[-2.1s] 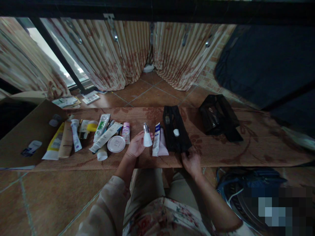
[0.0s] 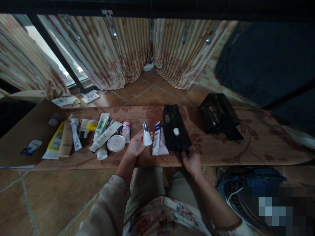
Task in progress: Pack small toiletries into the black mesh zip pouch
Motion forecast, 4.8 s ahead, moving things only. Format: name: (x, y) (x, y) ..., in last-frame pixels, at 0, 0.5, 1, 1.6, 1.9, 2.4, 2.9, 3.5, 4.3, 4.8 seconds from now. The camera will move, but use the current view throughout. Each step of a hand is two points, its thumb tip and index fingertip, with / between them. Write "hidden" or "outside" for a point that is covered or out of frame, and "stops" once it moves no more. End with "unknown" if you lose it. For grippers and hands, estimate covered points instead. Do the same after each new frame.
small white bottle with silver cap: (147, 136) (145, 136) (149, 126) (175, 113) (170, 114) (172, 120) (173, 119) (171, 116) stops
left hand: (145, 133)/(148, 130) (144, 132)/(147, 130) (151, 122)/(152, 122) (180, 112)/(176, 109) (175, 120)/(176, 115) (172, 123)/(176, 122) (173, 122)/(174, 122) (173, 120)/(174, 117) (172, 135)/(168, 127) (171, 128)/(173, 123)
right hand: (184, 151)/(181, 148) (184, 150)/(182, 150) (184, 150)/(181, 149) (184, 150)/(180, 147) (184, 150)/(180, 147) (184, 151)/(180, 147) (184, 151)/(180, 148) (183, 151)/(179, 147) (182, 151)/(180, 147) (179, 146)/(177, 142)

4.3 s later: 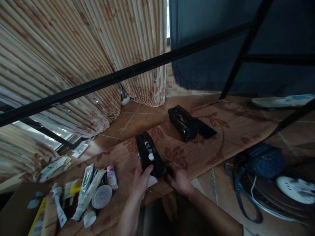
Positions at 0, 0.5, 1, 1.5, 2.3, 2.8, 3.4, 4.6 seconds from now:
blue and white tube: (139, 157) (139, 157) (141, 170) (137, 168) (129, 175) stops
left hand: (150, 165)/(146, 157) (147, 158)/(148, 151) (139, 173)/(133, 167) (140, 176)/(140, 170) (132, 177)/(133, 178) (132, 179)/(132, 178) (130, 180)/(132, 178) (130, 183)/(132, 177)

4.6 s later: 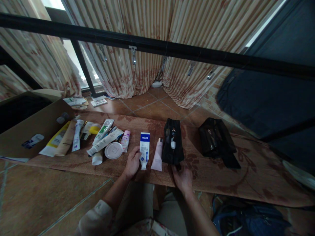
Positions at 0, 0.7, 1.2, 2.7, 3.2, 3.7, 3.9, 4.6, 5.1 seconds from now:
left hand: (141, 154)/(145, 151) (141, 154)/(145, 150) (141, 154)/(145, 150) (146, 158)/(146, 150) stops

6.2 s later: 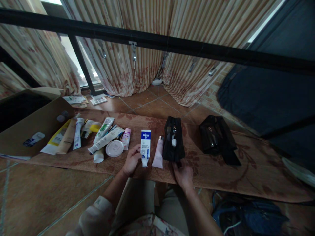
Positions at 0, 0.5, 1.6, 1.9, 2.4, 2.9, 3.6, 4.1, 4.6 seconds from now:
left hand: (144, 156)/(146, 147) (144, 157)/(146, 147) (148, 158)/(141, 148) (148, 159)/(144, 154) (148, 159)/(146, 157) (147, 158)/(147, 158) (144, 155)/(144, 154) (140, 155)/(142, 150) (147, 162)/(147, 151)

